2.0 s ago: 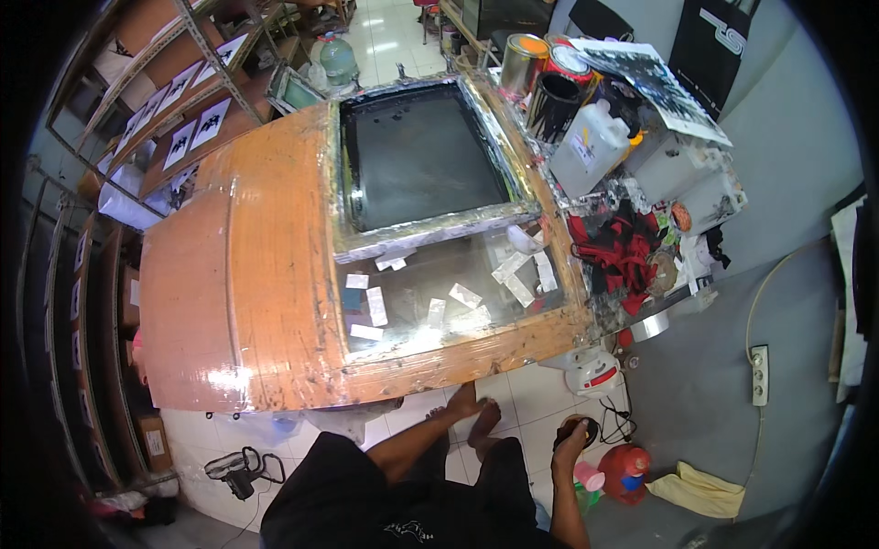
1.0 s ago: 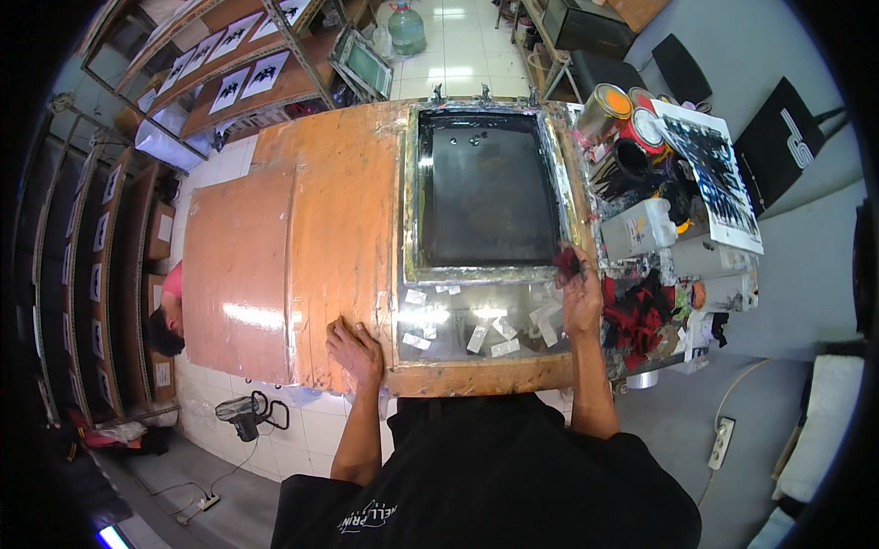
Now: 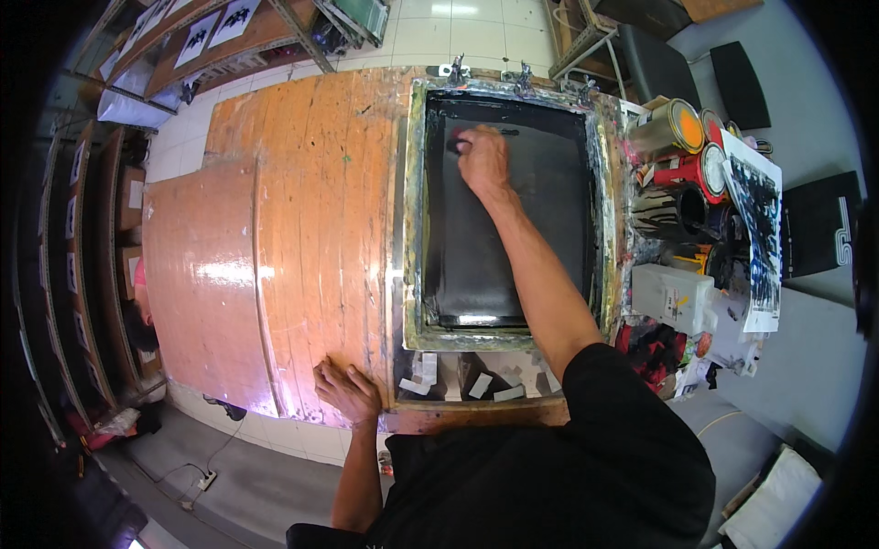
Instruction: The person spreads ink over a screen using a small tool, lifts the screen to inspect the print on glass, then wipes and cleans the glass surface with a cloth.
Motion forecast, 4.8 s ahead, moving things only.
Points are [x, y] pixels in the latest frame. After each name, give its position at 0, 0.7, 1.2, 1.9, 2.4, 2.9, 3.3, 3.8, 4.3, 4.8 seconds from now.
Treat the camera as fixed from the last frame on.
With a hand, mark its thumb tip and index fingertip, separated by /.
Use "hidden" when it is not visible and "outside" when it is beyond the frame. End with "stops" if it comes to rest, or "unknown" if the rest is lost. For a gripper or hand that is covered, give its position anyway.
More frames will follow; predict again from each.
small ink-stained rag: [459, 144] [480, 137] [447, 166] [447, 143] [436, 254] [453, 286] [570, 147] [582, 271] [576, 135] [584, 297]
right hand: [463, 145]/[460, 138] [481, 136]/[481, 132] [455, 177]/[448, 171] [452, 148]/[448, 145] [438, 261]/[429, 251] [455, 289]/[448, 281] [575, 150]/[567, 146] [584, 279]/[581, 271] [583, 144]/[576, 136] [589, 303]/[582, 296]

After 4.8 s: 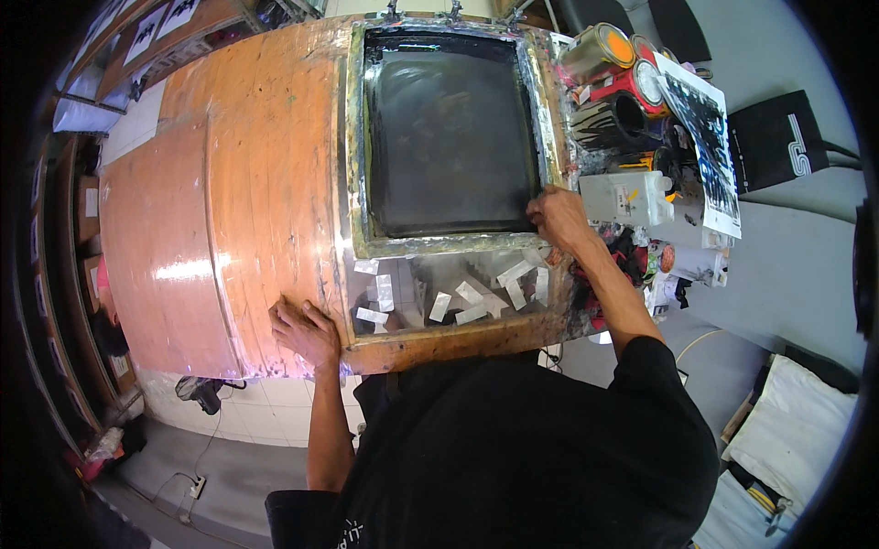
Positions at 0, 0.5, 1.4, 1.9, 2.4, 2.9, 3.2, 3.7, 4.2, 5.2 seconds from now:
small ink-stained rag: [534, 211] [401, 224] [387, 72] [387, 87] [389, 214] [522, 210] [646, 270] hidden hidden hidden
right hand: [540, 217]/[533, 210] [401, 229]/[392, 225] [385, 75]/[384, 70] [384, 94]/[385, 92] [387, 212]/[382, 209] [518, 209]/[517, 201] [643, 263]/[649, 258] [593, 270]/[603, 258] [590, 286]/[605, 264] [679, 182]/[687, 163]

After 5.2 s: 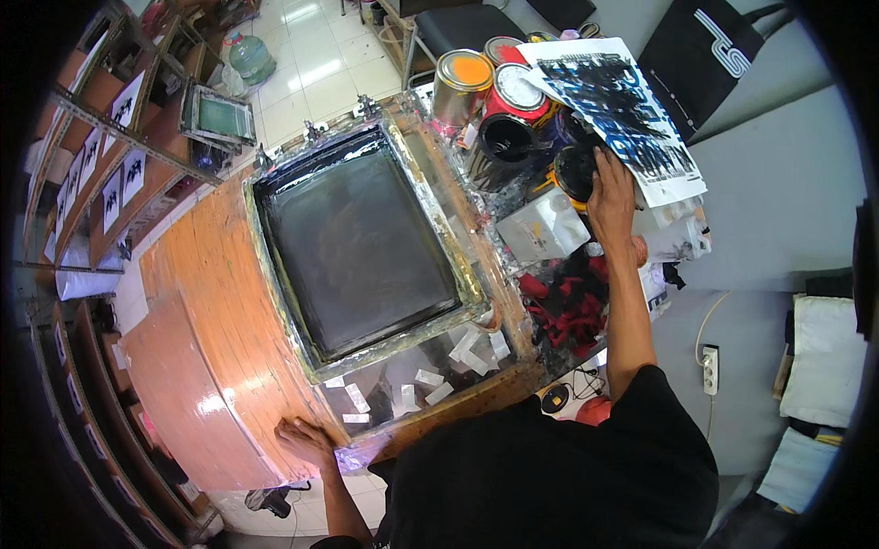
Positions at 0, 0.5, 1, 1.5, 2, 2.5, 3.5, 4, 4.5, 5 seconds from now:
small white card: hidden hidden hidden [588, 115] [622, 204] [545, 315] [548, 307] stops
metal wing-nut clamp: [261, 158] [261, 158] [261, 158] [261, 158] [261, 158] [261, 158] [254, 161] [248, 164] [272, 152] [255, 178]
left hand: [296, 420]/[281, 422] [297, 422]/[283, 423] [298, 421]/[283, 422] [298, 420]/[282, 423] [280, 416]/[268, 415] [254, 197]/[256, 170] [263, 162]/[260, 160] [261, 164]/[259, 165] [271, 153]/[270, 154] [250, 172]/[253, 170]
right hand: [599, 173]/[598, 148] [592, 124]/[588, 119] [593, 122]/[592, 119] [600, 119]/[602, 112] [631, 205]/[628, 192] [550, 315]/[556, 296] [504, 287]/[534, 271] [515, 250]/[534, 240] [493, 291]/[512, 263] [451, 260]/[467, 216]

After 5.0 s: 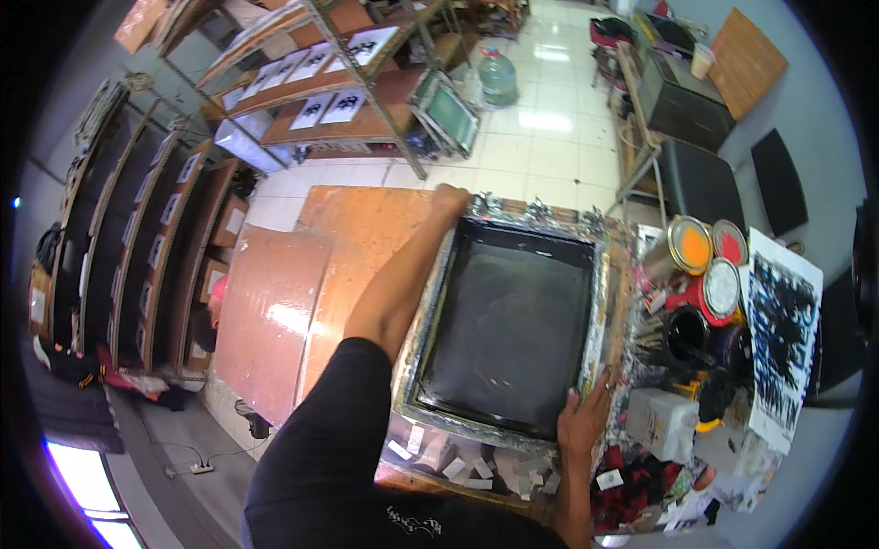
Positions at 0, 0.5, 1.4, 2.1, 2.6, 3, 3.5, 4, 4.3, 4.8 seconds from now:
metal wing-nut clamp: [464, 202] [485, 200] stops
left hand: [464, 194]/[466, 193] [560, 381]/[588, 373] [530, 198]/[535, 202] [593, 247]/[604, 223] [598, 215]/[597, 211] [580, 213]/[577, 205] [601, 280]/[607, 259] [612, 342]/[641, 327] [556, 212]/[554, 192] [559, 232]/[554, 225]

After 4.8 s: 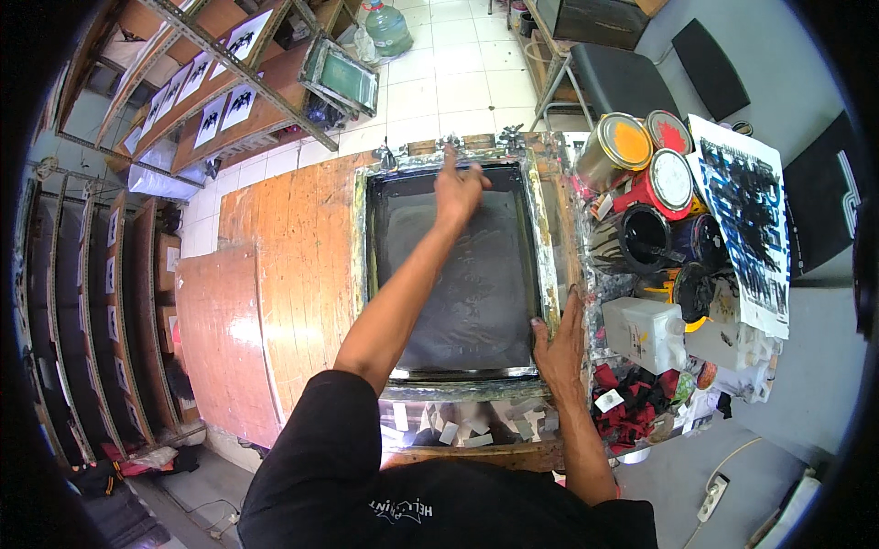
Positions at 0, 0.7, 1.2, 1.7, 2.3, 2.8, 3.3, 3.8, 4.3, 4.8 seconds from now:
left hand: [474, 163]/[467, 157] [497, 231]/[489, 197] [452, 133]/[444, 135] [532, 270]/[543, 263] [506, 122]/[505, 130] [523, 151]/[500, 131] [488, 146]/[488, 119] [459, 161]/[438, 147] [427, 171]/[412, 152] [360, 167]/[347, 152]

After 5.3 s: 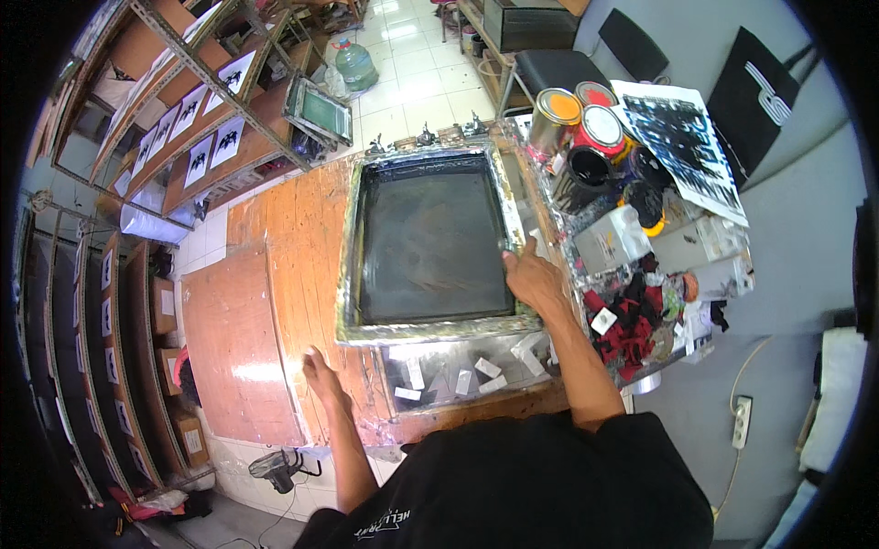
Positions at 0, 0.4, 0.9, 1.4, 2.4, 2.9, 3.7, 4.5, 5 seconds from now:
screen printing frame: [433, 243] [398, 264] [364, 268] [364, 272] [360, 266] [361, 263] [345, 263] [394, 213] [381, 213]
open black ink can: [582, 178] [582, 178] [579, 176] [568, 174] [562, 256] stops
white plastic jug: [613, 240] [613, 240] [613, 240] [613, 240] [613, 240] [634, 253] [641, 258] stops
left hand: [314, 345]/[310, 348] [371, 349]/[377, 350] [308, 348]/[319, 345] [308, 348]/[314, 343] [305, 335]/[316, 330] [308, 335]/[321, 330] [265, 371]/[286, 370] [287, 322]/[289, 300] [278, 353]/[267, 319]
right hand: [507, 257]/[536, 239] [459, 319]/[486, 290] [566, 179]/[597, 160] [554, 180]/[590, 140] [570, 254]/[599, 220] [639, 257]/[661, 229] [446, 299]/[460, 279] [596, 320]/[616, 302] [595, 319]/[601, 310]

